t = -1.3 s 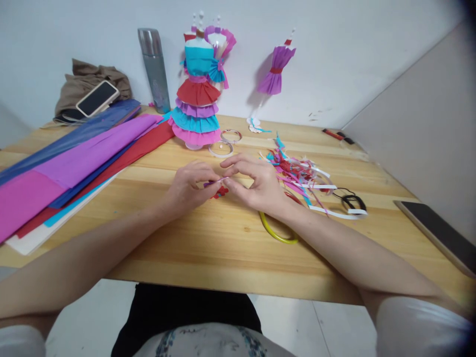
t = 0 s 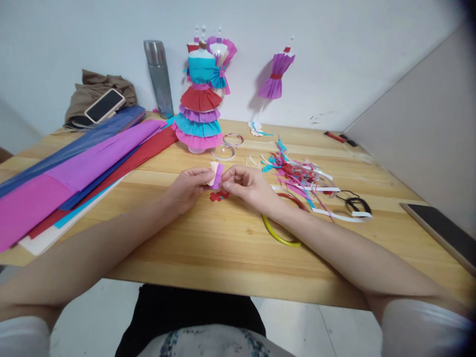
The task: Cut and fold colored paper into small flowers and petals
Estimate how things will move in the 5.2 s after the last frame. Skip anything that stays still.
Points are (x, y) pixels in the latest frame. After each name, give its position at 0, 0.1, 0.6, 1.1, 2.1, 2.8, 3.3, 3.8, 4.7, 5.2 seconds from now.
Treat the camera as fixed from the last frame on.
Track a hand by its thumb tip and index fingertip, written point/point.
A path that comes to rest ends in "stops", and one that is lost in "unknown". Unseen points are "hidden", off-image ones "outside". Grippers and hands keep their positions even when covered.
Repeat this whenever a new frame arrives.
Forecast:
small folded purple and white paper: (216, 176) (218, 177) (225, 184) (226, 189) (214, 170) (250, 125) (246, 126) (244, 118) (242, 123) (240, 124)
scissors with yellow and red handles: (279, 219) (279, 219) (279, 219) (279, 219) (279, 219) (281, 203) (304, 174) (289, 160) (264, 134) (260, 136)
left hand: (219, 175)/(216, 180) (219, 176)/(217, 180) (225, 188)/(222, 192) (226, 190)/(220, 199) (216, 168)/(211, 172) (252, 122)/(246, 125) (249, 124)/(242, 125) (248, 117)/(239, 121) (242, 126)/(238, 124) (239, 126)/(239, 123)
right hand: (219, 186)/(222, 182) (221, 181)/(222, 173) (217, 192)/(214, 176) (226, 190)/(227, 193) (262, 204)/(270, 204) (275, 211)/(259, 194) (283, 198)/(278, 191) unknown

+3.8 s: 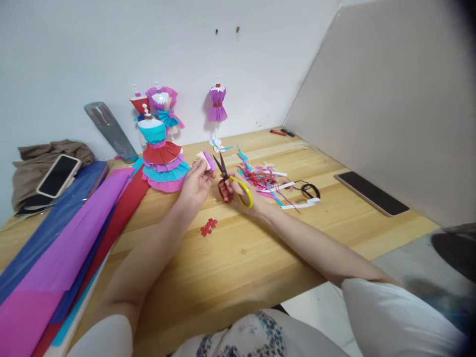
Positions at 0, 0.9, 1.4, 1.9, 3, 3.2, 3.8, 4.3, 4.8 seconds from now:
scissors with yellow and red handles: (251, 206) (227, 195) (225, 196) (227, 196) (225, 195) (224, 195) (223, 197) (227, 196) (227, 196)
left hand: (209, 159)/(203, 163) (207, 165)/(204, 165) (205, 166)/(204, 165) (208, 166)/(206, 168) (207, 167)/(204, 168) (208, 166)/(204, 169) (207, 167)/(204, 169) (210, 167)/(208, 170) (215, 168)/(212, 173)

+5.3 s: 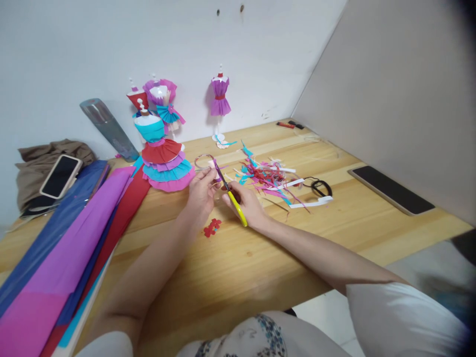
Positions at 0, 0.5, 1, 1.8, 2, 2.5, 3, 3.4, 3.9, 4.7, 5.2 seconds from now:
small folded purple and white paper: (213, 167) (214, 165) (212, 166) (220, 170) (221, 170) (221, 172) (221, 172) (221, 172) (222, 173) (214, 170) (215, 168)
scissors with yellow and red handles: (232, 197) (233, 199) (235, 197) (236, 198) (235, 197) (237, 198) (236, 197) (235, 198) (236, 197) (241, 207) (238, 214)
right hand: (217, 196)/(226, 197) (218, 198)/(228, 198) (220, 196)/(226, 196) (220, 195)/(227, 195) (220, 195)/(227, 195) (221, 194)/(226, 197) (220, 195)/(227, 197) (219, 195)/(225, 196) (220, 192)/(227, 196) (238, 206)/(235, 198) (242, 212)/(230, 200)

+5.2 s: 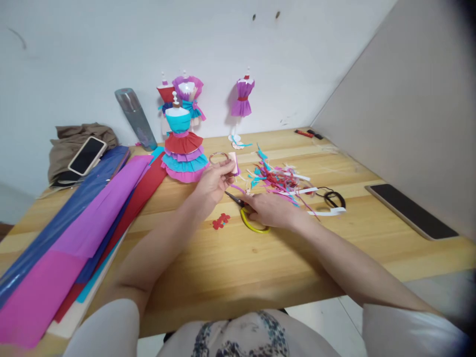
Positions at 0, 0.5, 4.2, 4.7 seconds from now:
small folded purple and white paper: (233, 164) (239, 159) (224, 186) (227, 185)
right hand: (252, 210)/(241, 198) (246, 208)/(235, 198) (232, 187)/(231, 189) (234, 185)/(233, 187)

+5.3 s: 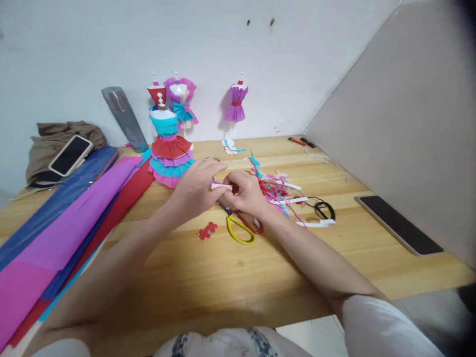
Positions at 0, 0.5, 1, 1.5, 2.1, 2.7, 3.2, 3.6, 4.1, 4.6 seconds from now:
small folded purple and white paper: (219, 185) (222, 185) (220, 186) (223, 180) (215, 178) (216, 177) (214, 177) (211, 176) (222, 181) (225, 185)
left hand: (223, 183)/(228, 171) (222, 185)/(224, 183) (219, 184)/(218, 189) (222, 187)/(222, 170) (223, 185)/(219, 183) (223, 184)/(219, 185) (223, 184)/(218, 185) (218, 181)/(215, 183) (229, 188)/(221, 188) (229, 194)/(224, 192)
right hand: (224, 190)/(226, 191) (227, 188)/(229, 191) (224, 191)/(218, 181) (228, 184)/(230, 187) (219, 182)/(220, 185) (217, 182)/(220, 188) (217, 183)/(219, 188) (217, 185)/(216, 185) (225, 180)/(218, 172) (226, 181)/(224, 184)

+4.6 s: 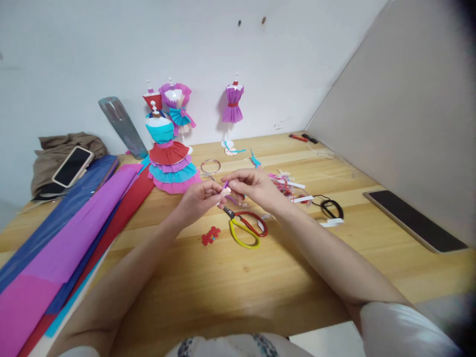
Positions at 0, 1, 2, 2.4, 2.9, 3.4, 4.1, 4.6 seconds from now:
left hand: (229, 199)/(225, 196) (217, 191)/(223, 191) (220, 190)/(224, 192) (224, 192)/(227, 186) (220, 184)/(223, 189) (221, 186)/(217, 185) (220, 187)/(218, 189) (224, 191)/(222, 191)
right hand: (226, 186)/(224, 188) (222, 187)/(222, 184) (223, 189)/(231, 195) (225, 185)/(230, 191) (228, 184)/(231, 190) (227, 185)/(231, 191) (225, 187)/(226, 184) (221, 194)/(221, 191)

